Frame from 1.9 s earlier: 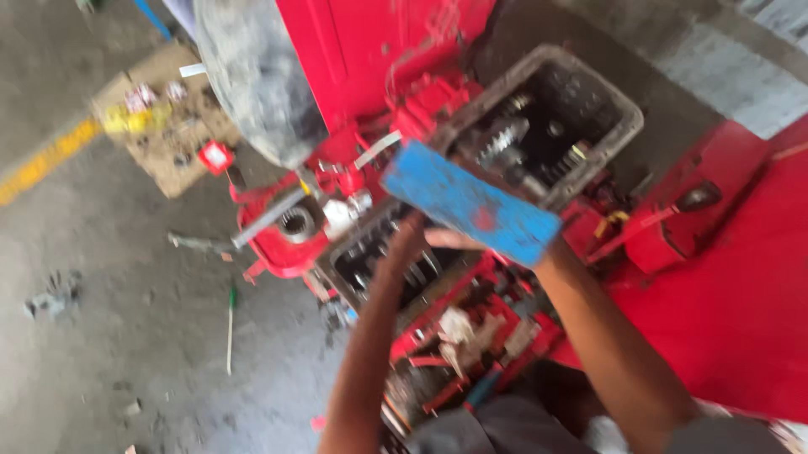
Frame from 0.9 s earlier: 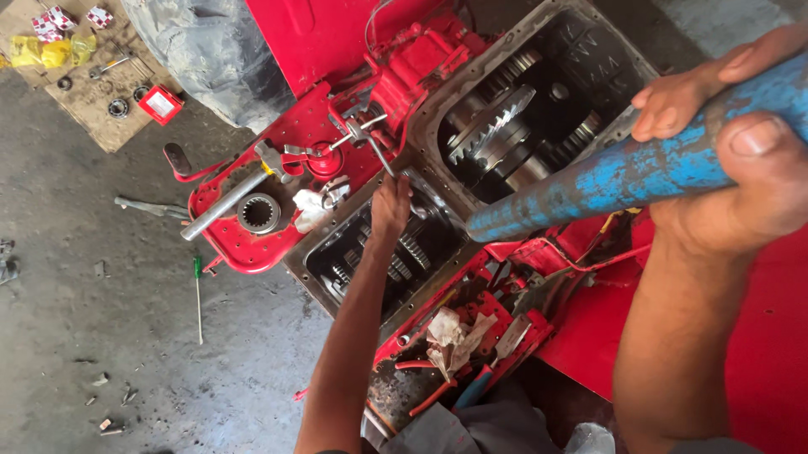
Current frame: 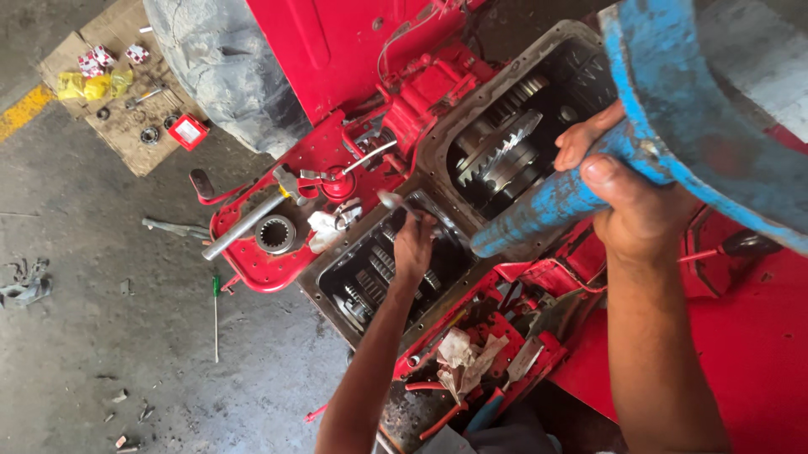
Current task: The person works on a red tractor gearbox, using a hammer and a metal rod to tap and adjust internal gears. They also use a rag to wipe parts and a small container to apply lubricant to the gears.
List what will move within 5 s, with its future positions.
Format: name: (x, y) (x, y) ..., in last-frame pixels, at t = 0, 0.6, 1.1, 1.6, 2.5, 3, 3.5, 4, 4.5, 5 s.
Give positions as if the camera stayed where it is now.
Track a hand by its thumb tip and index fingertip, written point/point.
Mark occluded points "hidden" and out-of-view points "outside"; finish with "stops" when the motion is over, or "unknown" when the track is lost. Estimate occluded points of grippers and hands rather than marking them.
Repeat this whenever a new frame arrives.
blue metal pipe with curved end plate: (619, 164) (529, 89) (317, 45) (324, 120) (346, 154) (357, 151) (360, 152) (366, 152) (372, 158) (366, 161)
steel ring spanner: (412, 214) (407, 198) (411, 201) (349, 200) (352, 204) (353, 203) (351, 206) (350, 204) (350, 205) hidden
left hand: (427, 215)/(427, 218) (429, 215)/(428, 206) (418, 223)/(426, 197) (364, 209)/(368, 203) (360, 213)/(362, 207) (359, 213)/(363, 208) (359, 213)/(361, 208) (358, 214)/(360, 205) (357, 210)/(361, 202) (363, 186)/(363, 169)
right hand: (600, 162)/(608, 126) (491, 69)/(497, 54) (250, 24)/(279, 28) (281, 124)/(288, 101) (309, 179)/(306, 84) (319, 183)/(315, 98) (322, 177)/(319, 114) (331, 176)/(333, 130) (341, 188)/(343, 146) (338, 197)/(334, 139)

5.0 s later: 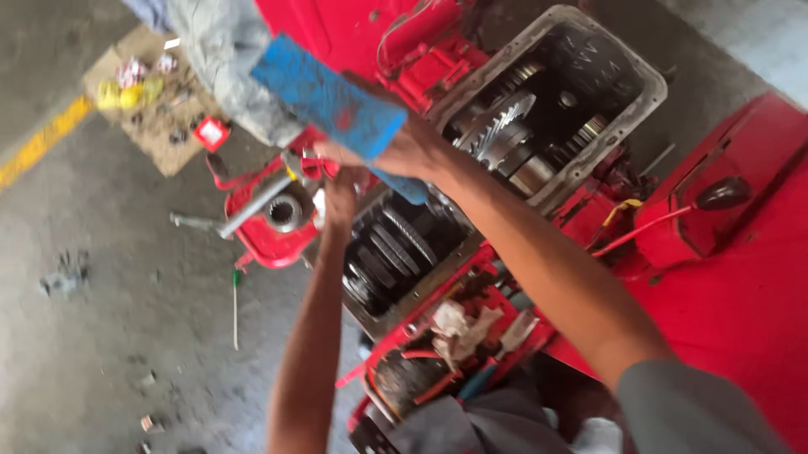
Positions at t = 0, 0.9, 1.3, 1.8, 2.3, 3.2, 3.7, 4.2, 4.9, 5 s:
blue metal pipe with curved end plate: (351, 124) (368, 131) (379, 139) (411, 166) (636, 161) (590, 271) (584, 268) (581, 269) (539, 162) (484, 160)
steel ring spanner: hidden hidden hidden hidden (427, 203) (403, 195) (399, 192) (409, 210) (379, 197) (375, 195)
left hand: (362, 164)/(362, 149) (341, 128)/(370, 113) (360, 140)/(382, 127) (396, 159)/(399, 139) (443, 213)/(440, 189) (419, 183)/(416, 192) (414, 181)/(411, 186) (422, 190)/(425, 201) (414, 197)/(421, 183) (405, 186)/(418, 181)
right hand: (326, 155)/(323, 104) (341, 166)/(337, 106) (362, 182)/(360, 114) (398, 202)/(394, 141) (709, 150)/(653, 94) (580, 280)/(587, 245) (574, 272)/(577, 243) (568, 273)/(577, 245) (540, 163)/(535, 131) (467, 159)/(462, 135)

